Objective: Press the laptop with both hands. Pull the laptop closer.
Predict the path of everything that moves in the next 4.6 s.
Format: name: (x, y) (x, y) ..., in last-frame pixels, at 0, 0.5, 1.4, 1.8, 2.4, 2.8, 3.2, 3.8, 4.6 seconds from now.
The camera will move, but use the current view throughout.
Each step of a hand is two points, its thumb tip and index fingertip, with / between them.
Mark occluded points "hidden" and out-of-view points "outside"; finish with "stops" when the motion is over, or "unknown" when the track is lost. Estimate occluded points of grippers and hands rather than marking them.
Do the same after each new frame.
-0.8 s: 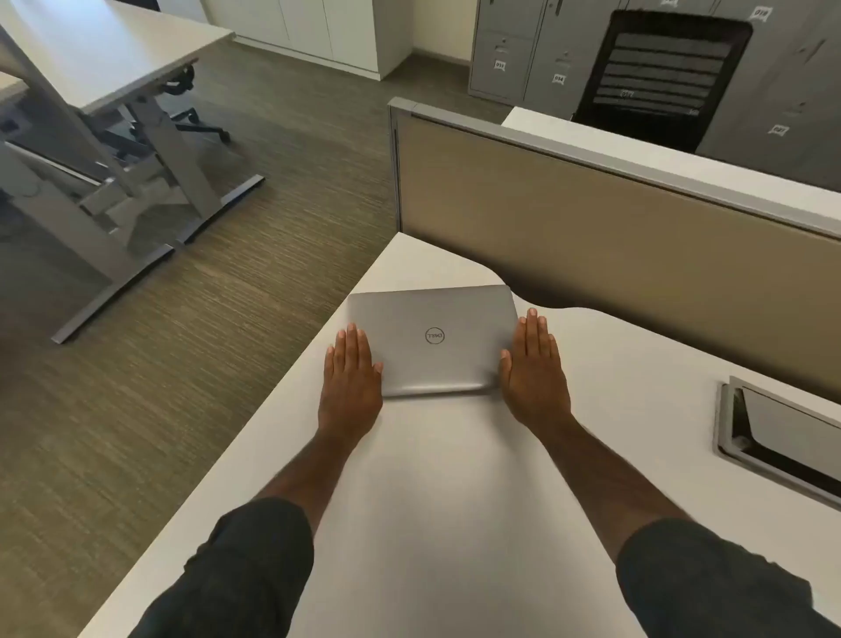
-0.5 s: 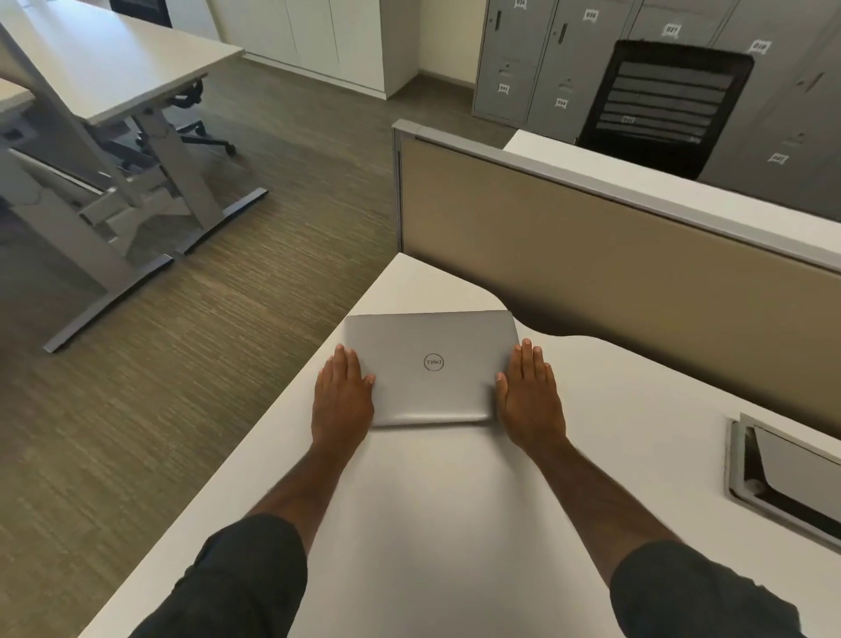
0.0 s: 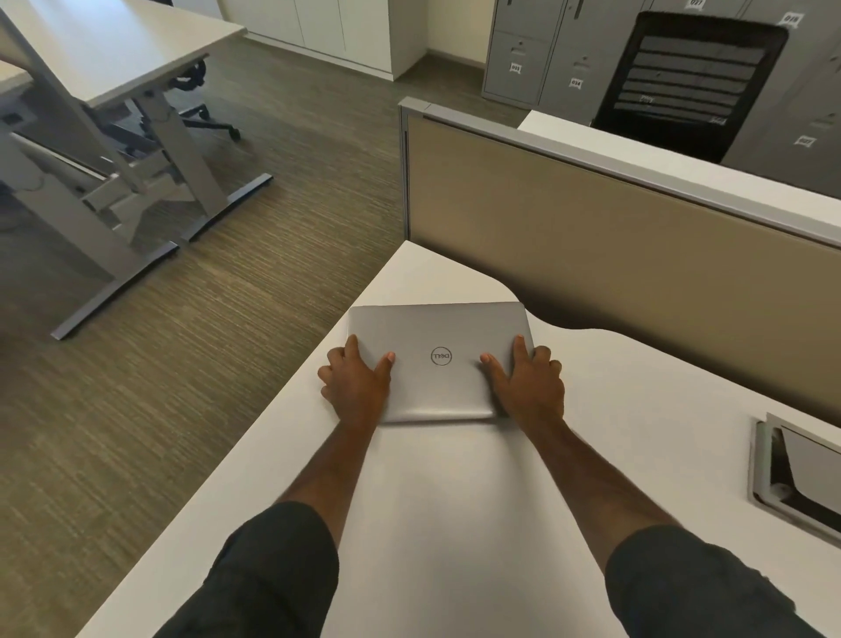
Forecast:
silver Dell laptop: (442, 359) (441, 357) (448, 404) (462, 453) (475, 547) (496, 627) outside outside outside
left hand: (389, 357)/(354, 343) (390, 352)/(350, 330) (388, 402)/(341, 368) (395, 450)/(343, 407) (395, 545)/(338, 487) (409, 619)/(348, 549) outside/(366, 614) outside outside
right hand: (486, 357)/(521, 343) (481, 351)/(520, 336) (496, 399)/(541, 375) (517, 449)/(567, 416) (538, 549)/(596, 501) (565, 630)/(626, 574) outside outside outside

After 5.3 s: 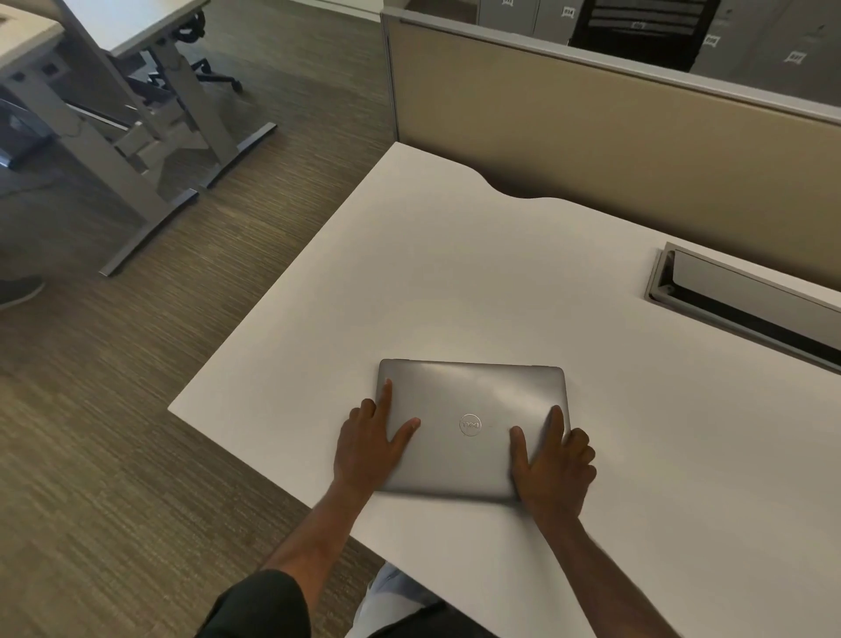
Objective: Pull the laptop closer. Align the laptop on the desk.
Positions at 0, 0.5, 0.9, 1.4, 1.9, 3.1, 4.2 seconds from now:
silver Dell laptop: (470, 428) (470, 427) (470, 427) (466, 431) (479, 433) (509, 443) (510, 444)
left hand: (413, 420)/(383, 383) (416, 407)/(381, 377) (426, 410)/(384, 374) (421, 409)/(384, 367) (435, 404)/(405, 354) (469, 407)/(452, 351) (469, 404)/(453, 354)
right hand: (520, 434)/(558, 422) (507, 424)/(554, 407) (503, 424)/(552, 403) (499, 431)/(554, 409) (513, 441)/(575, 427) (544, 459)/(607, 460) (547, 462)/(608, 463)

